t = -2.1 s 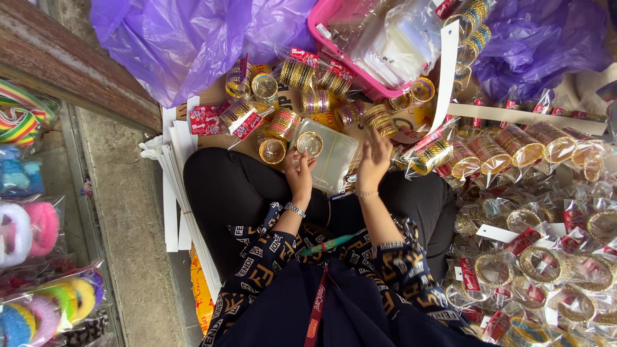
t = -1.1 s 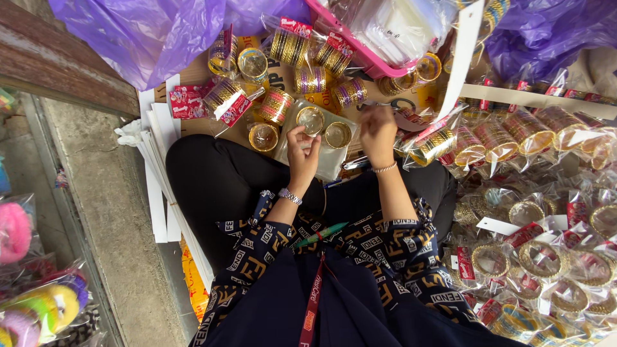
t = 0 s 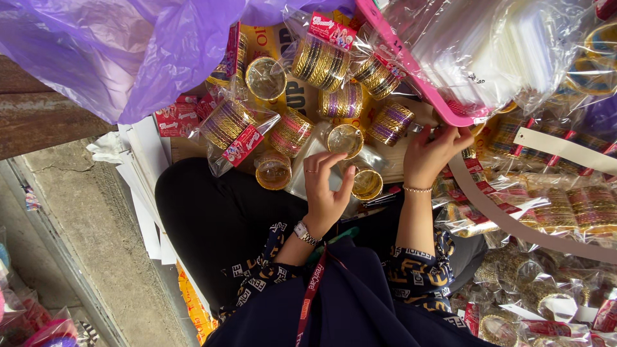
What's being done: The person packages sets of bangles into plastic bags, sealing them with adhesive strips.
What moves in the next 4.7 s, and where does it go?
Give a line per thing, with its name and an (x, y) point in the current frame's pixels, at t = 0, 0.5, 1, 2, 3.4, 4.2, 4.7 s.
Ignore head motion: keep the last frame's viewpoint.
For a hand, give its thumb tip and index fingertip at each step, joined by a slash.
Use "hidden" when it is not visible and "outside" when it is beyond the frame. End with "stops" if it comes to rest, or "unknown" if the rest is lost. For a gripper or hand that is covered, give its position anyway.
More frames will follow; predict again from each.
gold and purple bangle stack: hidden (383, 173) (309, 188) (300, 185) (322, 174) stops
small clear plastic bag: hidden hidden hidden hidden (357, 168) (358, 234) (360, 246)
left hand: (354, 168)/(346, 154) (339, 170)/(336, 140) (313, 188)/(300, 179) (304, 187)/(285, 179) (321, 188)/(318, 175) (339, 237)/(340, 218) (338, 244)/(340, 229)
right hand: (431, 129)/(446, 122) (384, 193)/(395, 195) (340, 203)/(337, 202) (321, 204)/(320, 191) (392, 185)/(396, 180) (394, 227)/(396, 218) (394, 243)/(397, 241)

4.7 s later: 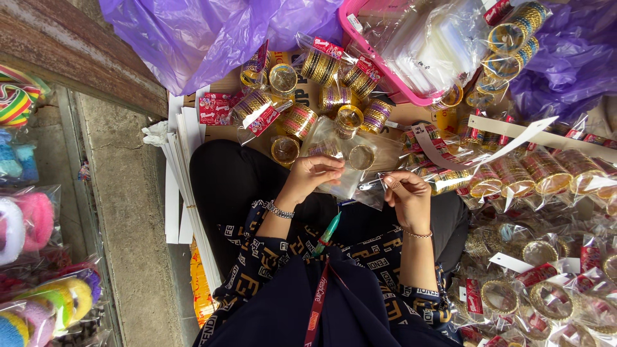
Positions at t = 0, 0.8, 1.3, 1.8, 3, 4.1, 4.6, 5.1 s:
gold and dark red bangle stack: (361, 157) (362, 157) (404, 159) (366, 168) (348, 174) (343, 175) (340, 188) (338, 176)
small clear plastic bag: (359, 181) (332, 173) (343, 173) (347, 173) (350, 185) (350, 188) (349, 201) (347, 192)
left hand: (341, 175)/(342, 164) (319, 148)/(322, 142) (323, 157)/(327, 151) (337, 175)/(339, 155) (344, 195)/(343, 151) (350, 195)/(347, 155) (354, 214)/(358, 170) (350, 185)/(345, 163)
right hand: (385, 179)/(388, 178) (359, 177)/(366, 157) (410, 176)/(425, 169) (374, 174)/(385, 164) (361, 192)/(367, 170) (355, 201)/(364, 183) (354, 208)/(356, 187) (349, 198)/(354, 178)

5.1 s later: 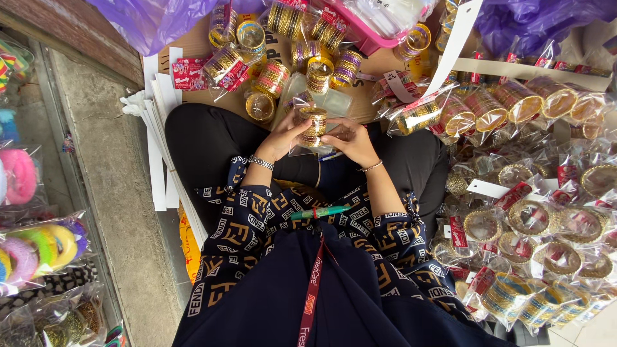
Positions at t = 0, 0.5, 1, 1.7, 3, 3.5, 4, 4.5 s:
gold and dark red bangle stack: (312, 126) (311, 131) (306, 132) (309, 141) (300, 120) stops
small clear plastic bag: (318, 133) (321, 139) (313, 133) (315, 141) (300, 113) (308, 115) stops
left hand: (317, 122)/(313, 104) (321, 140)/(317, 106) (316, 125)/(316, 109) (321, 126)/(321, 113) (295, 107)/(284, 93) (300, 107)/(294, 91) (299, 105)/(299, 99) (297, 108)/(293, 97)
right hand: (321, 140)/(325, 121) (325, 144)/(323, 126) (320, 149)/(322, 115) (315, 156)/(314, 113) (348, 120)/(356, 112) (323, 122)/(331, 102) (328, 118)/(333, 126) (316, 128)/(328, 104)

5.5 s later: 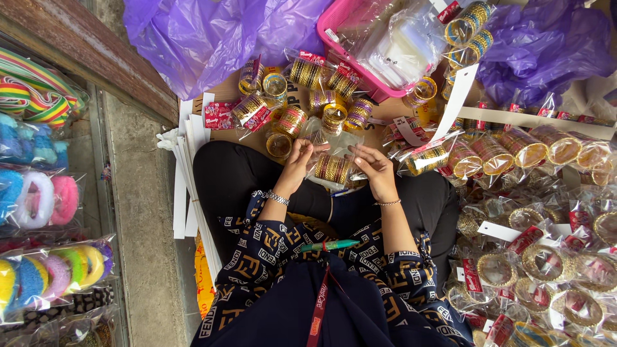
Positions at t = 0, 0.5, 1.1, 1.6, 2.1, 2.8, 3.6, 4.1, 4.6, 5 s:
gold and dark red bangle stack: (333, 169) (331, 165) (333, 173) (329, 185) (326, 187) (321, 187) (327, 190) (326, 192) (326, 188) (330, 188)
small clear plastic bag: (333, 161) (333, 158) (333, 168) (330, 179) (327, 182) (324, 183) (329, 183) stops
left hand: (311, 145)/(311, 145) (307, 142)/(308, 143) (314, 147)/(313, 148) (319, 167)/(327, 164) (308, 161)/(321, 158) (305, 163)/(319, 165) (317, 168)/(320, 158) (313, 163)/(313, 162) (315, 166)/(320, 162) (313, 171)/(324, 168)
right hand: (355, 158)/(357, 144) (360, 153)/(360, 155) (350, 161)/(350, 160) (348, 172)/(346, 162) (352, 168)/(348, 163) (351, 170)/(340, 167) (346, 173)/(345, 161) (349, 170)/(344, 162) stops

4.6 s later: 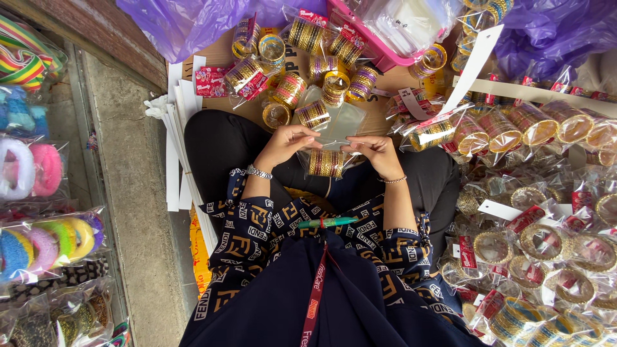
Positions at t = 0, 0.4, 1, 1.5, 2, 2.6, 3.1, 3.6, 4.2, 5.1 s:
left hand: (315, 140)/(321, 135) (312, 144)/(324, 141) (321, 143)/(326, 136) (331, 144)/(330, 139) (337, 147)/(335, 140) (333, 135)/(332, 134) (333, 136)/(332, 132) (323, 142)/(330, 135) (318, 140)/(324, 134) (323, 147)/(325, 141)
right hand: (351, 145)/(346, 136) (355, 146)/(346, 141) (350, 149)/(348, 140) (338, 151)/(337, 142) (341, 147)/(339, 140) (341, 145)/(338, 137) (343, 145)/(341, 132) (344, 150)/(341, 138) (352, 145)/(346, 133) (347, 150)/(343, 141)

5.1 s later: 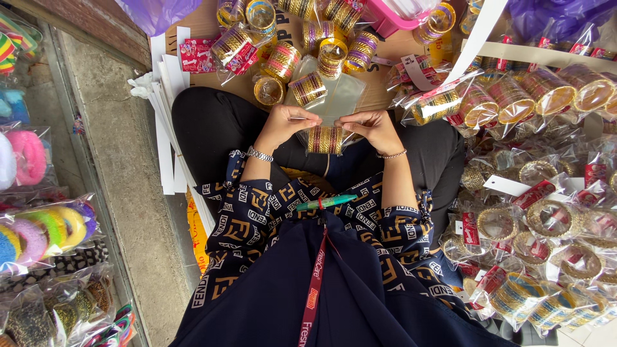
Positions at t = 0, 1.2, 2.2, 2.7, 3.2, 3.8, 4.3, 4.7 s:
gold and dark red bangle stack: (325, 140) (329, 140) (343, 134) (342, 134) (342, 133) (341, 135) (337, 139) (333, 148)
small clear plastic bag: (326, 136) (328, 136) (342, 129) (342, 131) (343, 130) (343, 132) (337, 135) (333, 145)
red printed label card: hidden hidden hidden hidden hidden (160, 50) (295, 99) (324, 130)
left hand: (317, 124)/(320, 118) (321, 121)/(320, 116) (269, 81)/(268, 74) (191, 60)/(191, 59) (198, 62)/(174, 57) (184, 61)/(159, 49) (290, 104)/(287, 95) (328, 129)/(331, 115)
right hand: (343, 127)/(339, 117) (331, 124)/(333, 117) (344, 116)/(348, 109) (341, 117)/(345, 110) (342, 116)/(344, 108) (342, 118)/(344, 111) (335, 123)/(336, 115) (332, 127)/(332, 119)

